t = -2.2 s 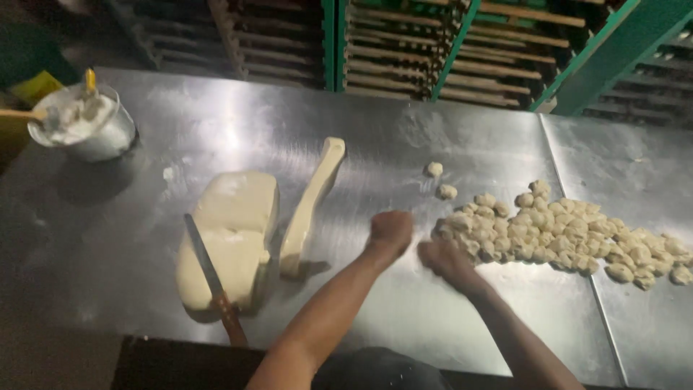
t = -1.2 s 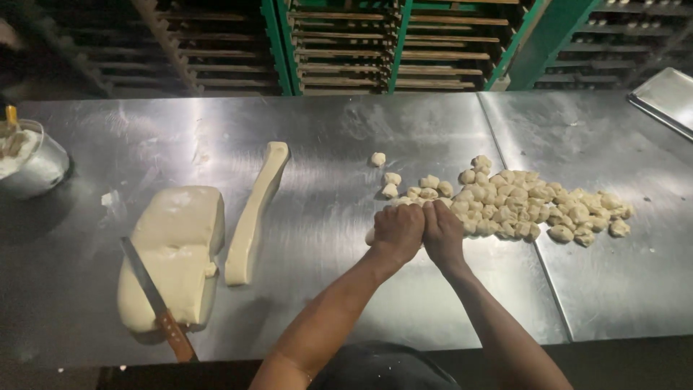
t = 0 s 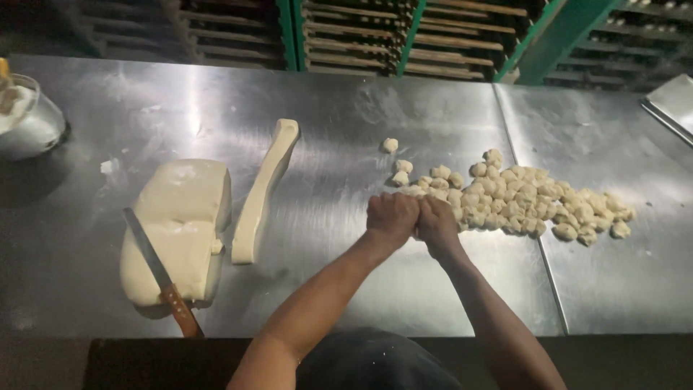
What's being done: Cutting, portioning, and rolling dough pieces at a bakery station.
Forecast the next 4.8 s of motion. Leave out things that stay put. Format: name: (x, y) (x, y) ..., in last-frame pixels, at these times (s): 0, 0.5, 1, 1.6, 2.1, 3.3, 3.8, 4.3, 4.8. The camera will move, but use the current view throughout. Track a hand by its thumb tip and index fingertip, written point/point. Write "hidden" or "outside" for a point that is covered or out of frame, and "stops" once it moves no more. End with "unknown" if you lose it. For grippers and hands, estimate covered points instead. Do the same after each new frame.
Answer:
long strip of dough: (263, 190) (263, 190) (263, 190) (263, 190) (263, 190) (244, 166) (262, 170) (273, 176) (401, 298)
short piece of dough: (416, 222) (379, 205) (406, 204) (344, 251) (304, 280) hidden hidden hidden hidden
left hand: (407, 210)/(407, 213) (380, 212)/(375, 180) (408, 215)/(396, 213) (336, 251)/(335, 255) (310, 279)/(306, 275) (234, 194)/(226, 196) (241, 196)/(222, 191) (248, 207)/(230, 196) (332, 271)/(344, 260)
right hand: (422, 199)/(415, 213) (381, 212)/(385, 198) (408, 218)/(410, 193) (396, 323)/(409, 327) (394, 305)/(376, 285) (270, 164)/(271, 150) (269, 134)/(266, 115) (287, 162)/(297, 155) (446, 279)/(461, 258)

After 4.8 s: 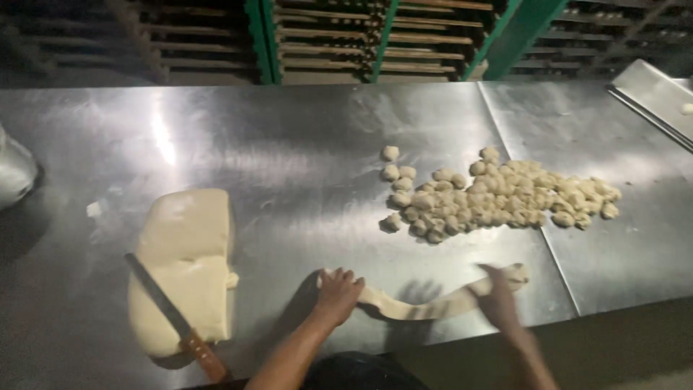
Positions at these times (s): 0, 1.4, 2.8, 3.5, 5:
long strip of dough: (422, 310) (385, 292) (410, 304) (410, 285) (375, 296)
left hand: (351, 294)/(362, 280) (308, 301)/(295, 270) (399, 341)/(381, 325) (410, 276)/(375, 256) (395, 244)/(390, 244)
right hand: (466, 286)/(477, 263) (381, 315)/(391, 284) (530, 290)/(535, 265) (536, 279)/(539, 263) (402, 223)/(399, 236)

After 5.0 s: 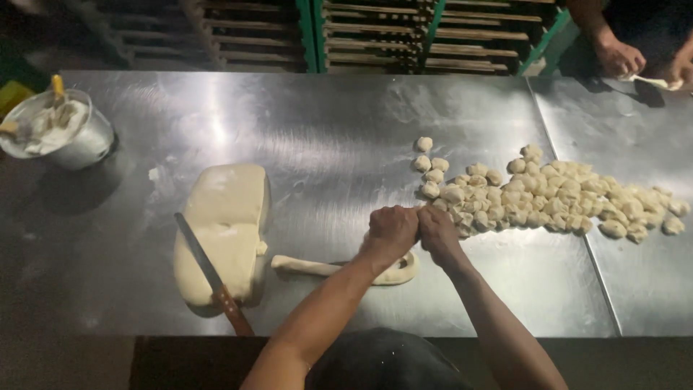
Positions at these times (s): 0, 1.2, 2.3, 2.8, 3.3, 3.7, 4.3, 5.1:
long strip of dough: (388, 276) (347, 272) (385, 271) (390, 288) (375, 276) (353, 270) (362, 269) (373, 278)
left hand: (413, 226)/(409, 225) (369, 216)/(362, 215) (404, 222)/(403, 223) (418, 237)/(416, 233) (414, 217)/(412, 219) (362, 219)/(370, 186) (464, 218)/(460, 219) (477, 236)/(467, 226)
right hand: (423, 206)/(419, 219) (370, 217)/(374, 220) (424, 242)/(418, 249) (445, 231)/(438, 213) (425, 204)/(417, 212) (371, 219)/(373, 204) (473, 196)/(469, 208) (477, 204)/(469, 201)

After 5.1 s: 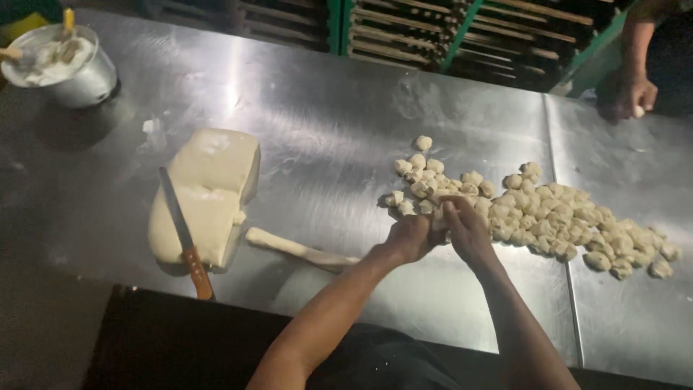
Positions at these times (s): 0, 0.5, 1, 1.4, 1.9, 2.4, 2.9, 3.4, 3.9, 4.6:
long strip of dough: (336, 261) (319, 248) (312, 238) (303, 238) (312, 251) (310, 264) (320, 249) (287, 226) (302, 237) (307, 249)
left hand: (446, 236)/(439, 224) (352, 204)/(351, 205) (370, 216)/(374, 203) (402, 240)/(399, 237) (380, 225)/(394, 195) (399, 252)/(394, 251) (338, 211)/(336, 210) (366, 229)/(365, 233) (391, 225)/(384, 229) (373, 227)/(364, 226)
right hand: (450, 203)/(445, 199) (363, 216)/(370, 229) (365, 210)/(373, 203) (421, 214)/(417, 222) (387, 233)/(390, 205) (397, 221)/(395, 211) (335, 250)/(344, 261) (371, 215)/(379, 208) (390, 222)/(382, 232) (386, 202)/(382, 197)

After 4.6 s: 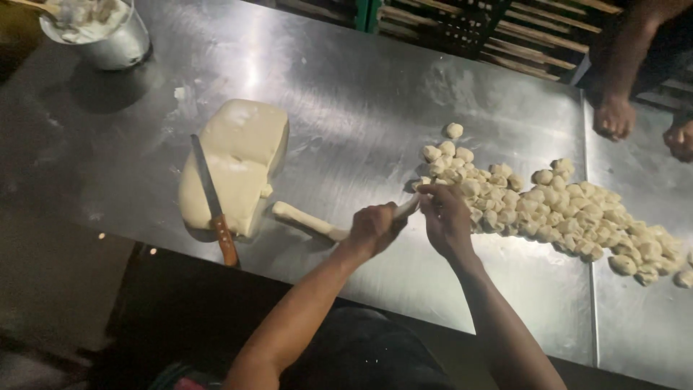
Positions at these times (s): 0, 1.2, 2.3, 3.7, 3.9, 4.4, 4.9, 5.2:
long strip of dough: (338, 235) (324, 197) (351, 211) (378, 248) (380, 240) (434, 217) (371, 206) (403, 165)
left hand: (406, 218)/(395, 217) (415, 209)/(411, 206) (419, 200)/(415, 201) (415, 202)/(410, 206) (386, 208)/(387, 175) (454, 214)/(450, 209) (381, 181)/(383, 180) (413, 166)/(420, 150)
right hand: (426, 196)/(421, 189) (404, 168)/(409, 157) (427, 176)/(418, 170) (420, 233)/(423, 250) (413, 230)/(418, 221) (462, 190)/(457, 185) (375, 222)/(378, 224) (415, 176)/(417, 163)

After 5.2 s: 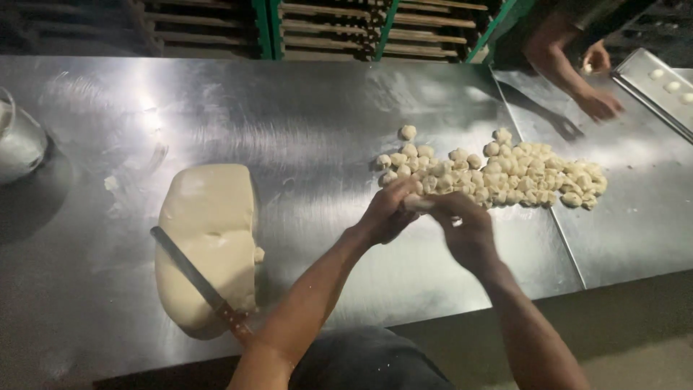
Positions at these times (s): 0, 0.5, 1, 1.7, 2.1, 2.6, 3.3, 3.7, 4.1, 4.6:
long strip of dough: (412, 205) (424, 236) (456, 228) (360, 231) (393, 210) (404, 232) (430, 229) (433, 218) (408, 228) (342, 245)
left hand: (420, 202)/(420, 184) (476, 223)/(470, 227) (440, 223)/(442, 186) (395, 216)/(394, 219) (381, 218)/(389, 180) (449, 223)/(445, 223) (431, 232)/(423, 214) (431, 230)/(420, 228) (403, 228)/(400, 231) (351, 259)/(337, 234)
right hand: (429, 212)/(427, 200) (490, 204)/(484, 215) (460, 232)/(455, 214) (418, 232)/(417, 243) (389, 225)/(392, 198) (468, 201)/(455, 199) (439, 236)/(432, 222) (447, 216)/(448, 205) (419, 212)/(415, 224) (341, 254)/(335, 225)

